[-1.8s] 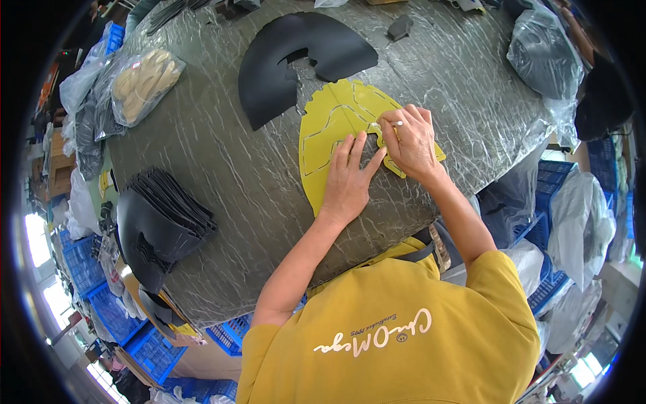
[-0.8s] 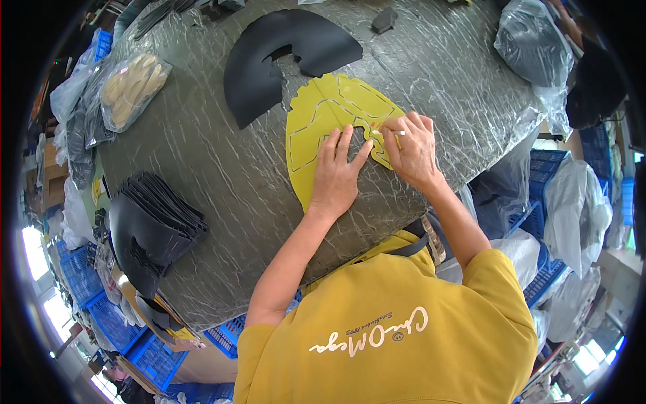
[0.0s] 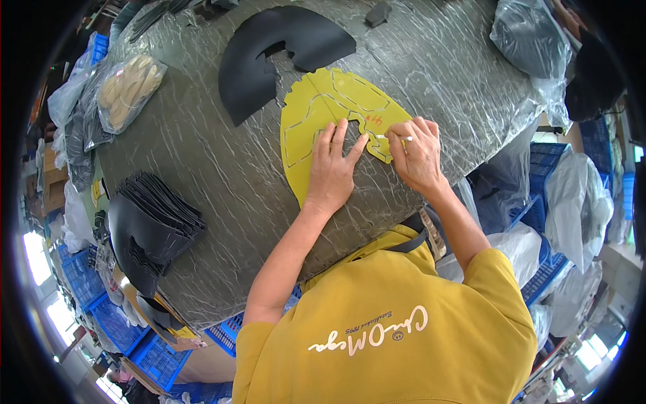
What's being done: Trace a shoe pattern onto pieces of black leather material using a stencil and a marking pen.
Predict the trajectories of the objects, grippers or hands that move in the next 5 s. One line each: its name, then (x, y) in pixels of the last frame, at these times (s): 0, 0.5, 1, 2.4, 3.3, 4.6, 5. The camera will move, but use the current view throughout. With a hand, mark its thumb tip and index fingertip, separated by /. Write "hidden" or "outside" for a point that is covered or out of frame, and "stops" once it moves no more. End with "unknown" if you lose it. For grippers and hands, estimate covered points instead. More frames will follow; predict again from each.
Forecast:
silver marking pen: (395, 137) (399, 149) (392, 148) (421, 154) (445, 143) (352, 81) (364, 90)
right hand: (391, 131)/(390, 133) (396, 144)/(394, 144) (387, 144)/(386, 144) (413, 151)/(414, 151) (441, 136)/(441, 138) (347, 78)/(346, 79) (359, 88)/(359, 89)

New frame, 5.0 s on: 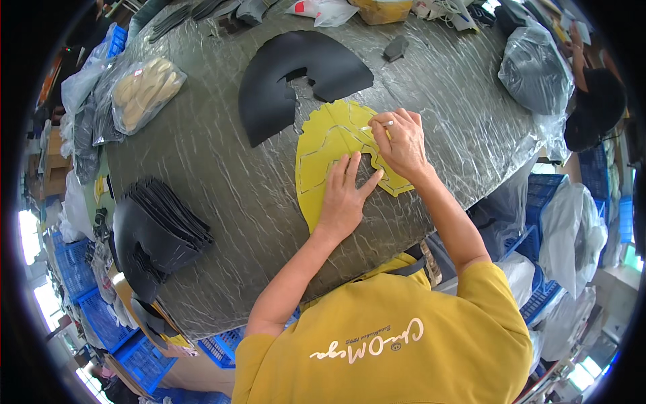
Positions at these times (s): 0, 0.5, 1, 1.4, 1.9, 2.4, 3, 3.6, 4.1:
silver marking pen: (378, 125) (395, 140) (409, 142) (417, 140) (418, 133) (392, 115) (395, 116) (404, 124) (433, 126)
right hand: (374, 123)/(374, 124) (392, 137)/(392, 137) (404, 139)/(404, 140) (413, 136)/(412, 138) (414, 132)/(412, 132) (387, 114)/(386, 113) (393, 113)/(390, 112) (403, 123)/(398, 122) (430, 121)/(424, 120)

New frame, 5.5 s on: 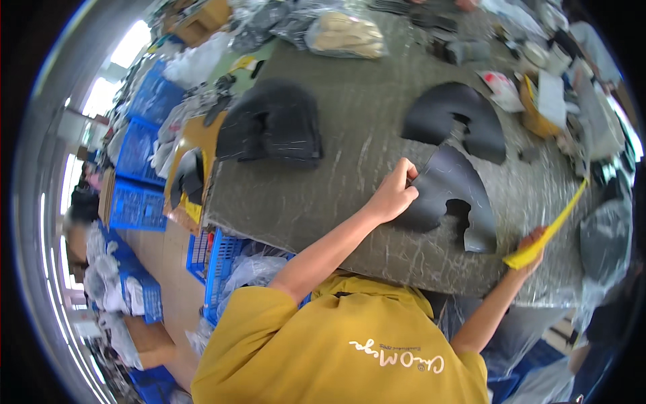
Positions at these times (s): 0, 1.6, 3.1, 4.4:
yellow shoe pattern stencil: (550, 230) (518, 220) (457, 196) (454, 175)
black U-shaped leather piece: (451, 180) (466, 98) stops
left hand: (413, 194)/(412, 179) (407, 124)/(413, 105) (388, 249)/(411, 234) (393, 226)/(411, 222)
right hand: (544, 239)/(544, 225) (533, 235)/(528, 222) (478, 228)/(489, 211) (458, 202)/(477, 167)

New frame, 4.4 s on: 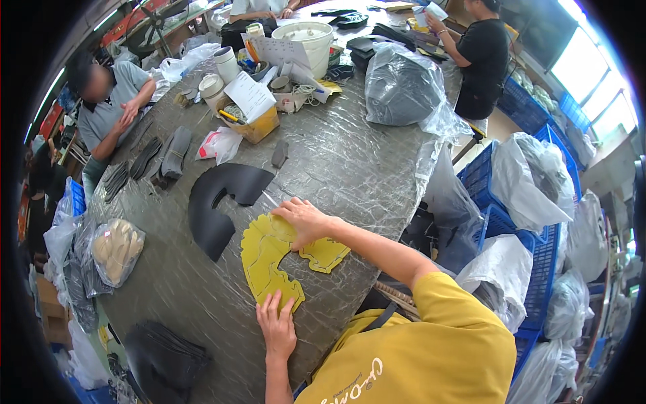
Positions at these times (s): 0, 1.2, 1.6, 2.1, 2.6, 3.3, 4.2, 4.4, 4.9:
silver marking pen: (282, 190) (282, 190) (282, 190) (282, 190) (270, 284) (273, 283) (285, 260) (283, 265) (287, 254)
right hand: (295, 246)/(273, 212) (304, 244)/(280, 212) (303, 243)/(281, 212) (293, 238)/(273, 206) (266, 286)/(266, 286) (268, 286)/(270, 285) (278, 263)/(279, 264) (277, 268)/(278, 268) (280, 256)/(281, 256)

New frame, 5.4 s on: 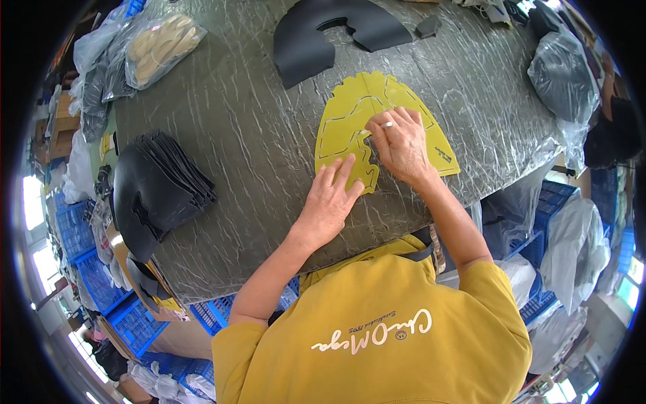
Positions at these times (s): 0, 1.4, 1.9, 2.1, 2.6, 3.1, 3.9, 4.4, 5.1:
silver marking pen: (378, 128) (385, 158) (386, 159) (385, 171) (384, 178) (389, 180) (394, 193) (395, 194) (338, 212)
left hand: (336, 199)/(353, 181) (336, 198)/(353, 178) (335, 197)/(353, 179) (336, 198)/(354, 178) (335, 197)/(355, 177) (334, 197)/(355, 177) (336, 195)/(355, 177) (330, 189)/(353, 175) (330, 185)/(354, 172)
right hand: (371, 126)/(371, 126) (379, 149)/(379, 151) (379, 151)/(379, 151) (374, 161)/(377, 160) (377, 168)/(379, 169) (382, 168)/(384, 170) (384, 180)/(387, 181) (388, 177)/(388, 177) (341, 195)/(341, 195)

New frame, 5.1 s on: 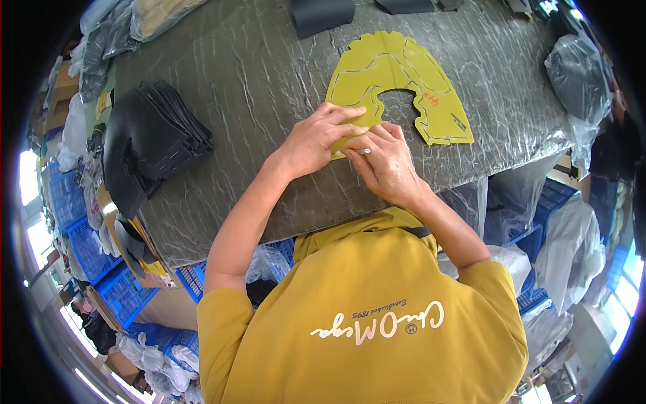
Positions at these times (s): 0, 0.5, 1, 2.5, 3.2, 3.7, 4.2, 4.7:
silver marking pen: (353, 151) (379, 147) (399, 142) (417, 73) (356, 73) (359, 67) (373, 67) (399, 57)
left hand: (336, 141)/(363, 129) (333, 140)/(365, 129) (332, 141)/(365, 127) (387, 126)/(408, 112) (396, 125)/(407, 109) (392, 128)/(412, 112) (389, 131)/(407, 119) (387, 129)/(408, 116)
right hand: (349, 150)/(349, 149) (374, 145)/(377, 145) (394, 139)/(397, 139) (406, 81)/(402, 64) (350, 74)/(352, 77) (355, 65)/(357, 65) (370, 64)/(371, 66) (393, 52)/(389, 56)

